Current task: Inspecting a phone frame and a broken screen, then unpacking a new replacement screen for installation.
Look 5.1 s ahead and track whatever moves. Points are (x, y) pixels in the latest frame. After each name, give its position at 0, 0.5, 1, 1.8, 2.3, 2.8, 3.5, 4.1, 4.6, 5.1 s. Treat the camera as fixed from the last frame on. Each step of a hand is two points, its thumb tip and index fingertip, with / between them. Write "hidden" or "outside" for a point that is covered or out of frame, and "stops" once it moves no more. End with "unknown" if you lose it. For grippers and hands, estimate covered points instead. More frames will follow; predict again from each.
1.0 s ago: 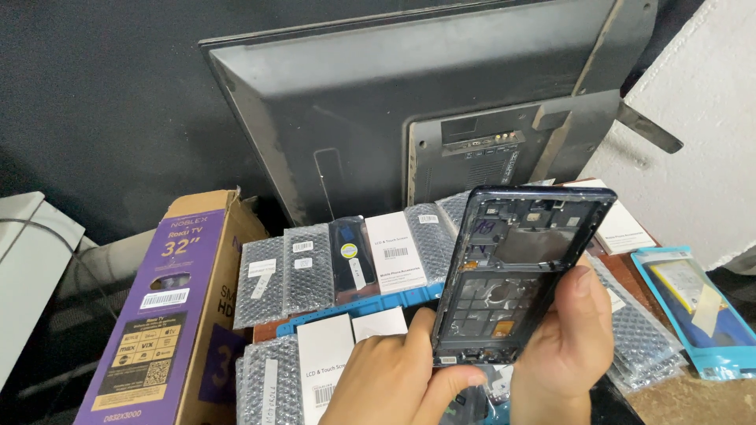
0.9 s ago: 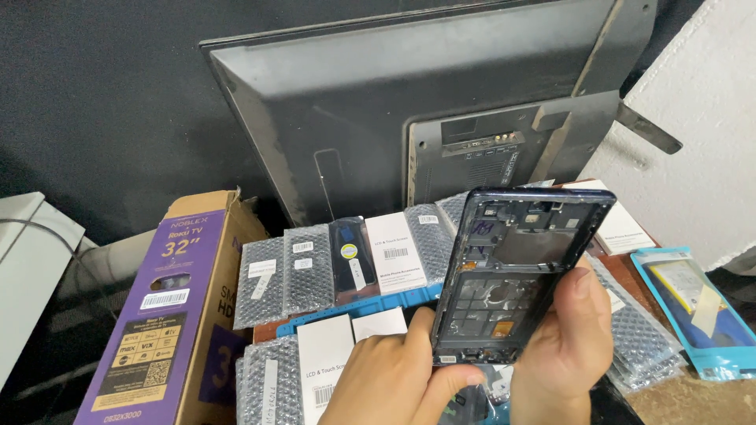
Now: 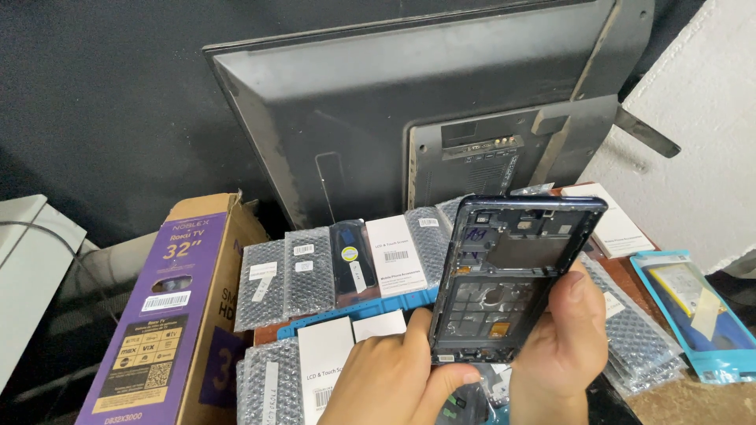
dark blue phone frame with screen: (506, 279) (504, 279) (502, 277) (498, 278) (497, 278) (490, 264) (495, 240) (425, 267) (476, 261) (525, 255)
clear plastic bag with yellow sticker: (464, 408) (464, 408) (464, 408) (464, 408) (464, 408) (464, 408) (464, 408) (464, 408) (464, 408) (388, 327)
left hand: (475, 368)/(427, 327) (474, 370)/(425, 323) (473, 370)/(423, 321) (470, 365)/(426, 316) (468, 365)/(421, 326) (461, 355)/(431, 273) (424, 309)/(439, 295) (374, 296)/(377, 272) (392, 401)/(335, 360) (360, 344)/(348, 351)
right hand: (575, 279)/(524, 239) (575, 279)/(523, 242) (572, 278)/(521, 243) (565, 282)/(512, 243) (572, 283)/(524, 248) (529, 276)/(436, 237) (531, 246)/(499, 194) (455, 255)/(463, 255) unknown

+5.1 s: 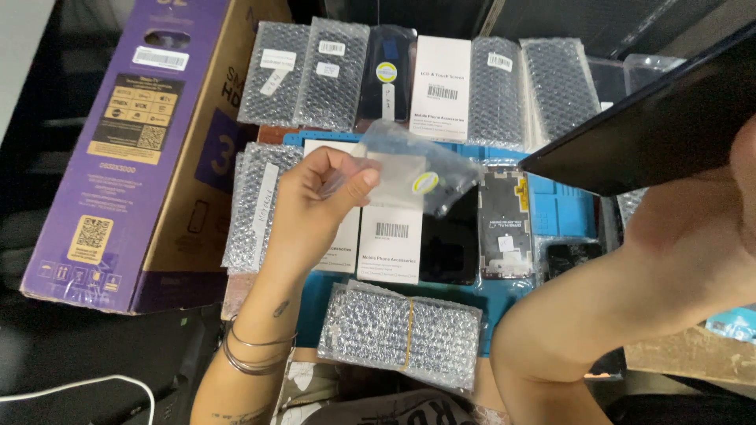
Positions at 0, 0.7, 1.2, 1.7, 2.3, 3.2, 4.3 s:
dark blue phone frame with screen: (661, 128) (603, 152) (675, 166) (741, 178) (731, 156) (677, 166) (671, 12)
clear plastic bag with yellow sticker: (408, 171) (547, 166) (536, 148) (530, 230) (480, 202) (490, 137) (451, 73)
left hand: (374, 175)/(358, 179) (494, 243)/(542, 140) (476, 236)/(520, 124) (423, 268)/(544, 219) (458, 198)/(539, 178) (456, 105)/(447, 123) (382, 75)/(392, 92)
right hand: (743, 136)/outside (636, 163)/(622, 123) unknown

